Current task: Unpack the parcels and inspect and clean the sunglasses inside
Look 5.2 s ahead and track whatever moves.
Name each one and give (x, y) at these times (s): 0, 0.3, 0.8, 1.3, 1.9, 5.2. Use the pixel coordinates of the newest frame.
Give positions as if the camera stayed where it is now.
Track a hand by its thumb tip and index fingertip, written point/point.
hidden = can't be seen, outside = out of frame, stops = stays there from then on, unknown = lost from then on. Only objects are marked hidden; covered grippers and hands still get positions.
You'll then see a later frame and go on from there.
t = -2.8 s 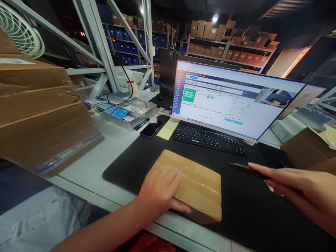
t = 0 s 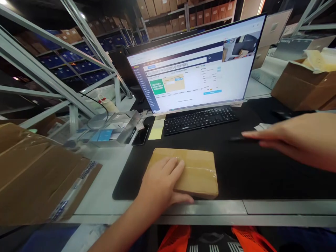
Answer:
small brown cardboard parcel: (181, 174) (182, 173) (182, 169) (180, 180) (182, 183) (159, 168)
black utility knife: (242, 139) (188, 138) (192, 140) (194, 138) (204, 131) (246, 116)
silver printed sunglasses box sleeve: hidden hidden hidden (180, 176) (180, 176) (158, 158)
left hand: (196, 202)/(184, 164) (199, 195)/(191, 167) (206, 192)/(195, 171) unknown
right hand: (256, 144)/(245, 136) (193, 162)/(186, 135) (195, 160)/(191, 148) (196, 158)/(194, 146) (212, 137)/(203, 131) (246, 123)/(246, 117)

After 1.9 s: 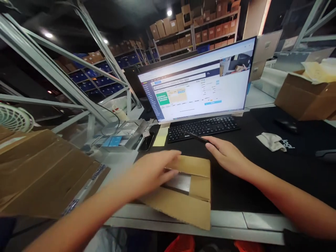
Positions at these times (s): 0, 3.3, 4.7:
small brown cardboard parcel: (178, 187) (155, 175) (161, 179)
black utility knife: (201, 139) (249, 124) hidden
silver printed sunglasses box sleeve: (178, 183) (159, 164) (167, 172)
left hand: (173, 175)/(181, 159) (141, 171)/(151, 164) (133, 145)/(149, 150)
right hand: (207, 144)/(201, 139) (243, 132)/(244, 126) (186, 203)/(177, 156)

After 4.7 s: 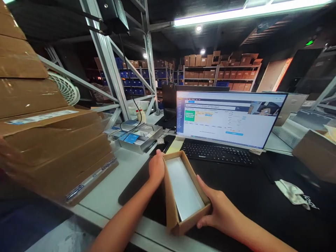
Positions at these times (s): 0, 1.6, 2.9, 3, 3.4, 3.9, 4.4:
small brown cardboard parcel: (184, 193) hidden (118, 173) stops
silver printed sunglasses box sleeve: (184, 188) (204, 181) (214, 192) (215, 193) (195, 182) (200, 179) (197, 178)
right hand: (201, 231)/(197, 174) (230, 195)/(217, 169) unknown

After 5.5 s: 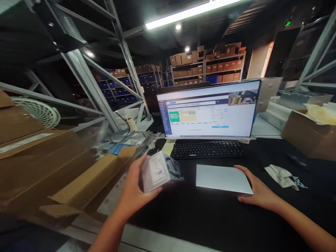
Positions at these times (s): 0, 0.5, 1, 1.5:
silver inner box tray: (223, 180) (225, 181) (218, 224) (202, 219)
left hand: (158, 183)/(145, 156) (167, 169)/(156, 156) (160, 169)/(155, 161) outside/(180, 210)
right hand: (241, 196)/(235, 167) (239, 195)/(241, 167) outside (255, 249)/(234, 238)

